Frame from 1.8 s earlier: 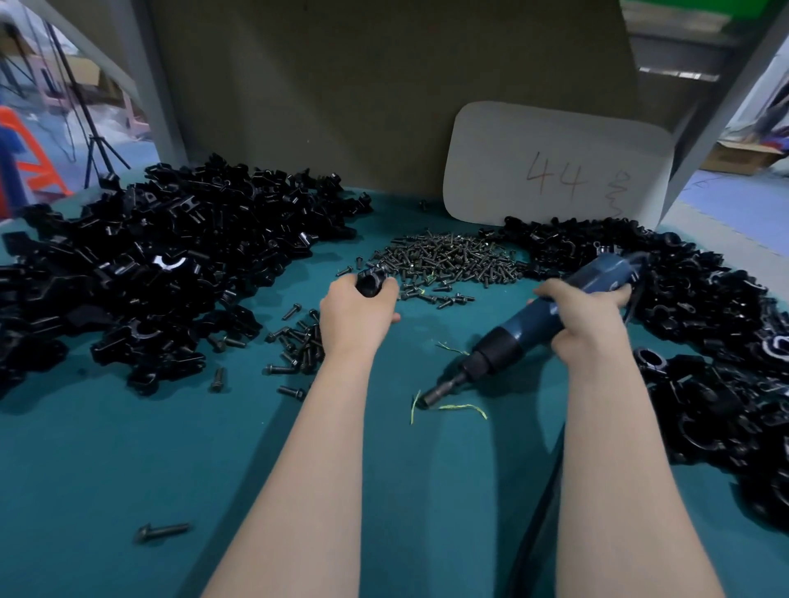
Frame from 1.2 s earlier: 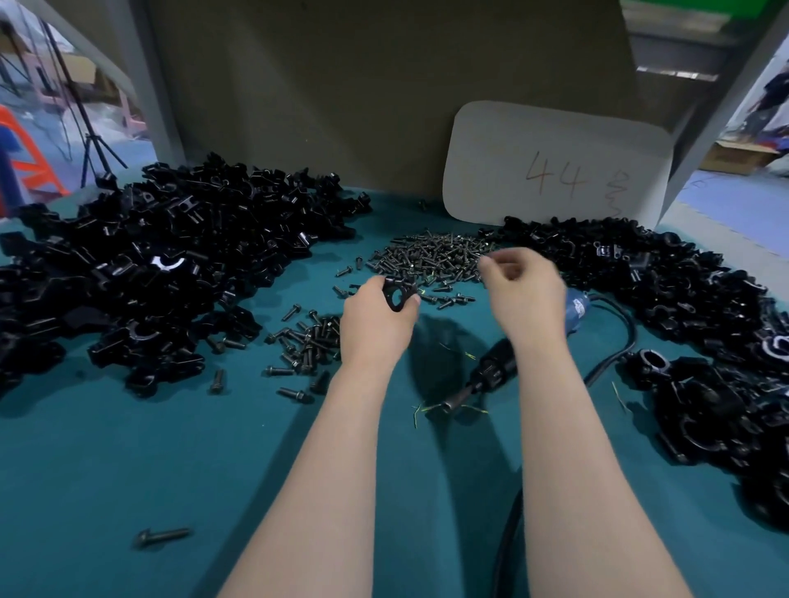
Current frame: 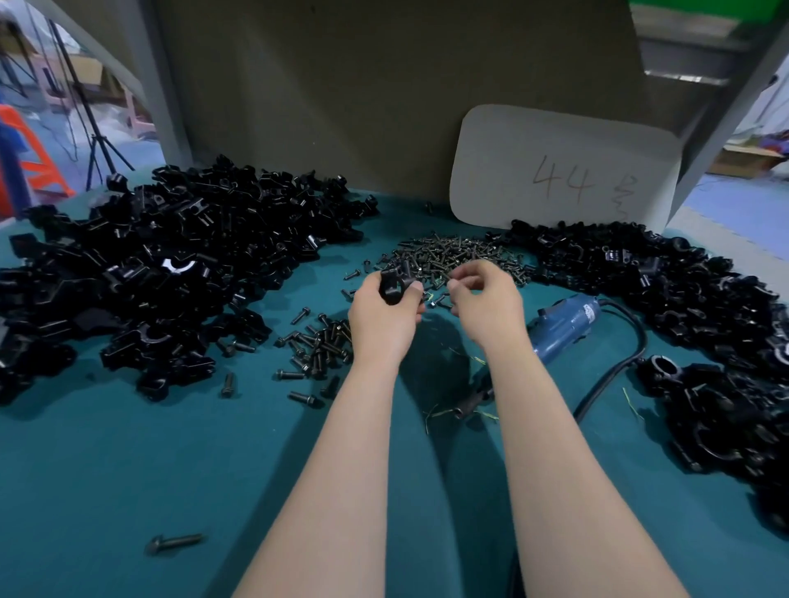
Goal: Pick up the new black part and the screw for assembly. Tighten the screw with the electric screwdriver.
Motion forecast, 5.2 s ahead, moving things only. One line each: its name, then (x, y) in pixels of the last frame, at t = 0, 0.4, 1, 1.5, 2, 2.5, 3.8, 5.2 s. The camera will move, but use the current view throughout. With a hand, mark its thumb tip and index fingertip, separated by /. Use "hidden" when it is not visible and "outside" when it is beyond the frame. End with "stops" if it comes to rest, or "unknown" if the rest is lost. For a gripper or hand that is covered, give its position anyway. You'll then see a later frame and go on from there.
blue corded electric screwdriver: (539, 342) (539, 342) (539, 342) (539, 342) (534, 356) (529, 354) (575, 287) (581, 277)
black clamp part: (392, 287) (422, 295) (419, 297) (415, 290) (412, 297) (403, 296) (410, 302) (407, 303)
small metal screw: (443, 290) (438, 286) (425, 281) (418, 276) (415, 289) (410, 287) (418, 291) (417, 296)
left hand: (414, 280)/(412, 280) (440, 291)/(426, 294) (438, 294)/(421, 301) (431, 282)/(415, 289) (439, 291)/(435, 295) (422, 286)/(418, 290) (426, 294)/(419, 303) (418, 305)/(406, 321)
right hand: (452, 279)/(447, 279) (447, 281)/(443, 280) (432, 273)/(433, 277) (430, 268)/(432, 274) (517, 297)/(570, 293) (515, 323)/(583, 310) (619, 244)/(602, 259) (605, 240)/(601, 249)

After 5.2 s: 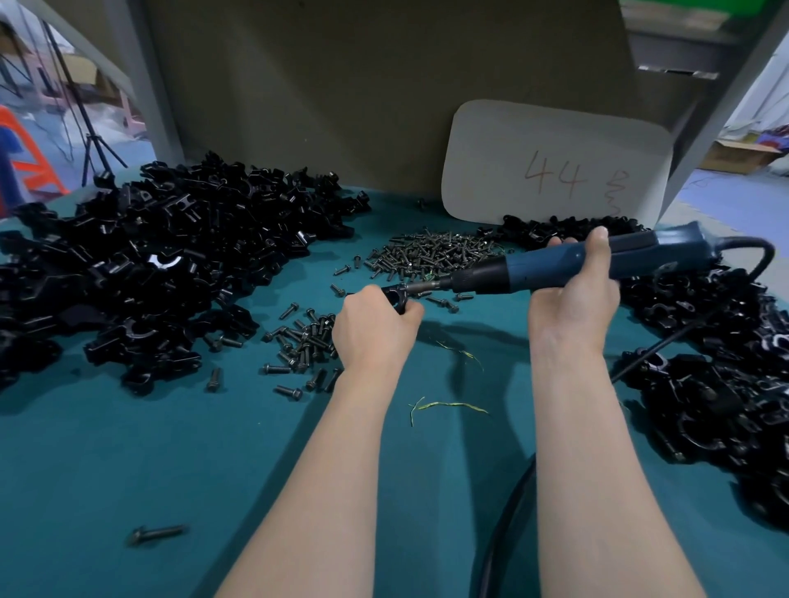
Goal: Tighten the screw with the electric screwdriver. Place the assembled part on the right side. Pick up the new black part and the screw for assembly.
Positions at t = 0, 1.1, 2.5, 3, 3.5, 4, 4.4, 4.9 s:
blue corded electric screwdriver: (557, 266) (555, 266) (549, 270) (561, 283) (486, 333) (500, 308) stops
black clamp part: (394, 297) (394, 311) (387, 305) (378, 296) (379, 276) (398, 289) (345, 257) (360, 265)
small metal screw: (404, 290) (401, 307) (396, 302) hidden hidden hidden hidden hidden
left hand: (405, 299)/(394, 315) (407, 312)/(389, 334) (399, 309)/(383, 327) (390, 295)/(379, 310) (403, 271)/(396, 269) (419, 285)/(409, 283) (367, 254)/(363, 255) (382, 258)/(379, 258)
right hand: (588, 232)/(584, 241) (614, 223)/(600, 225) (577, 235)/(582, 243) (608, 230)/(603, 264) (480, 296)/(542, 279) (408, 270)/(418, 271) (404, 293)/(401, 289) (419, 309)/(424, 294)

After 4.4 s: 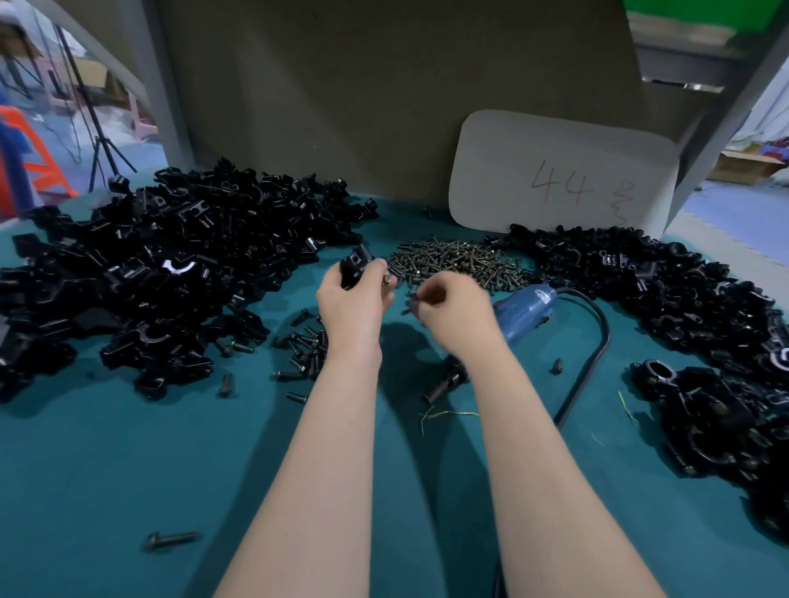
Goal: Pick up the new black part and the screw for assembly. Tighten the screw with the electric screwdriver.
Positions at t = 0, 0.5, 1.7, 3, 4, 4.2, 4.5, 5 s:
black clamp part: (356, 265) (371, 273) (411, 297) (412, 301) (408, 299) (406, 300) (395, 293) (393, 295)
small metal screw: hidden hidden (419, 284) (418, 290) (415, 288) (410, 289) (404, 283) (402, 285)
left hand: (378, 262)/(375, 263) (393, 266)/(389, 266) (428, 294)/(410, 302) (427, 296)/(406, 303) (421, 289)/(404, 302) (421, 291)/(400, 296) (416, 284)/(410, 289) (410, 287)/(408, 289)
right hand: (414, 301)/(411, 298) (427, 317)/(432, 302) (429, 280)/(423, 275) (428, 273)/(436, 297) (425, 274)/(425, 289) (420, 273)/(423, 293) (497, 301)/(545, 300) (502, 297)/(538, 301)

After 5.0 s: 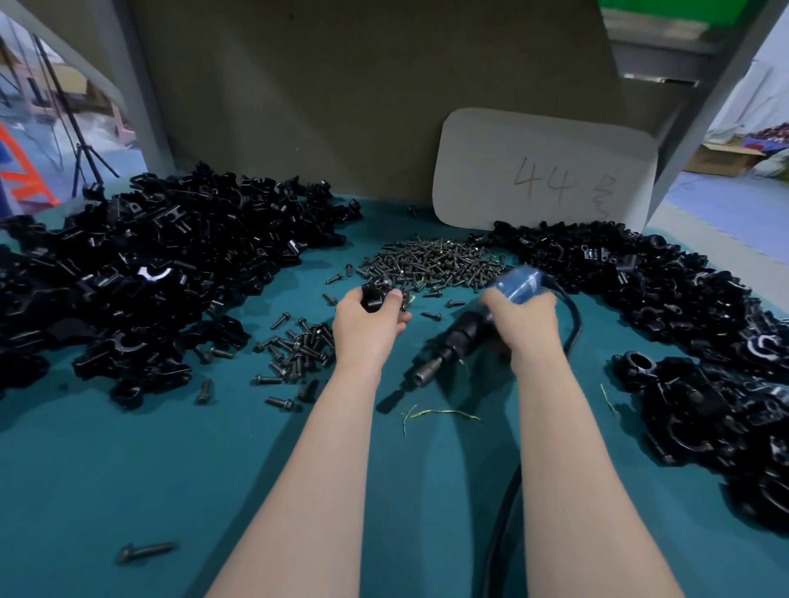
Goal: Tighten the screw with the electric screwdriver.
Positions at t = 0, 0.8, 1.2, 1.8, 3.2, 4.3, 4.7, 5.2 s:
blue corded electric screwdriver: (486, 318) (532, 289) (531, 279) (539, 277) (537, 276) (563, 255) (566, 264) (572, 263)
black clamp part: (375, 295) (382, 303) (381, 305) (386, 309) (381, 307) (397, 326) (402, 333) (393, 338)
small metal screw: (383, 285) (391, 292) (389, 295) (393, 299) (391, 298) hidden hidden hidden
left hand: (392, 287)/(390, 289) (393, 303)/(379, 316) (392, 308)/(386, 324) (396, 307)/(387, 325) (394, 305)/(388, 322) (399, 306)/(377, 337) (406, 318)/(376, 341) (389, 308)/(367, 341)
right hand: (484, 294)/(521, 297) (595, 251)/(561, 266) (582, 245)/(553, 255) (590, 248)/(557, 252) (588, 241)/(576, 246) (622, 216)/(583, 199) (632, 223)/(598, 216) (643, 217)/(610, 212)

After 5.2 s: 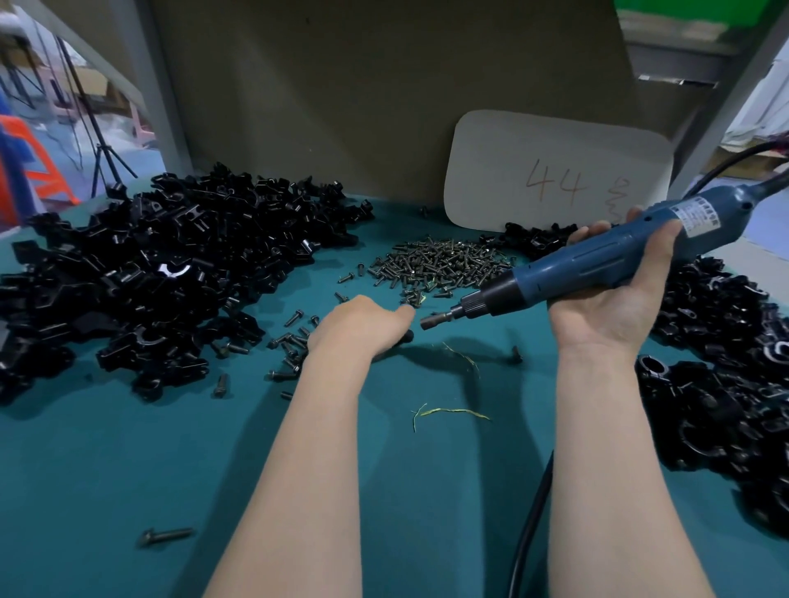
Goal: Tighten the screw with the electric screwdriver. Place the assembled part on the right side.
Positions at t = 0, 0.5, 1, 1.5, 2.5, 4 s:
blue corded electric screwdriver: (584, 265) (556, 269) (546, 270) (543, 270) (545, 273) (489, 325)
black clamp part: (403, 337) (376, 290) (394, 302) (391, 302) (384, 300) (386, 293)
left hand: (400, 307)/(378, 340) (394, 287)/(391, 284) (412, 300)/(402, 298) (408, 299)/(400, 298) (400, 293)/(391, 305) (406, 287)/(404, 287)
right hand: (656, 220)/(623, 215) (636, 232)/(594, 236) (633, 235)/(589, 237) (622, 235)/(587, 246) (611, 230)/(582, 242) (490, 294)/(539, 283)

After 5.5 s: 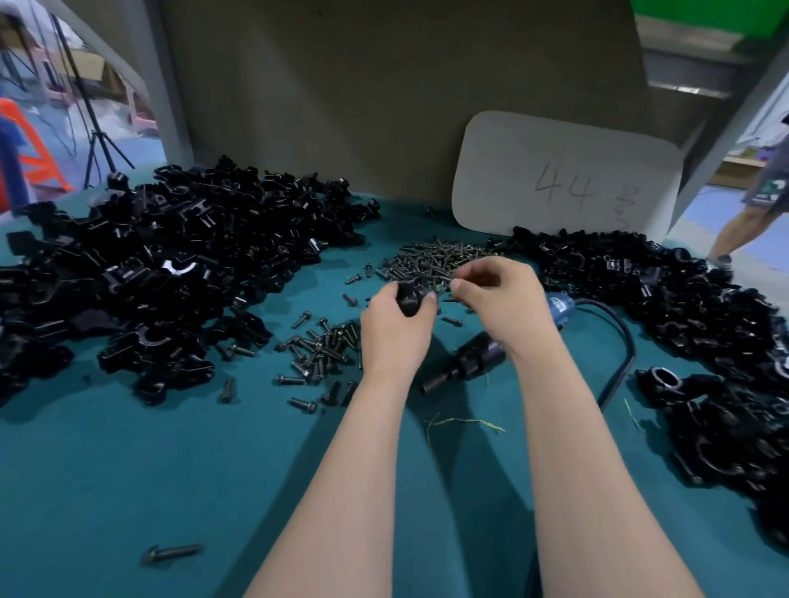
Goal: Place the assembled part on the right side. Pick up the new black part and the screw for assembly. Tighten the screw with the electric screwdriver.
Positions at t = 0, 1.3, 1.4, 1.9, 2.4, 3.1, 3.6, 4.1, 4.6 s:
blue corded electric screwdriver: (496, 346) (496, 346) (496, 346) (496, 346) (501, 334) (558, 297) (562, 297) (565, 295) (559, 284)
small metal screw: (449, 289) (428, 285) (427, 284) (421, 288) (412, 284) (416, 293) (416, 295) (417, 293) (410, 292)
left hand: (430, 290)/(426, 299) (436, 292)/(415, 304) (436, 293)/(416, 305) (430, 293)/(412, 300) (423, 283)/(423, 291) (416, 298)/(406, 310) (416, 305)/(398, 317) (416, 300)/(396, 313) (411, 297)/(394, 309)
right hand: (451, 280)/(451, 279) (434, 275)/(431, 273) (436, 270)/(434, 277) (429, 279)/(426, 280) (493, 309)/(556, 291) (617, 260)/(569, 265) (619, 263)/(583, 276) (612, 269)/(583, 277) (610, 249)/(579, 263)

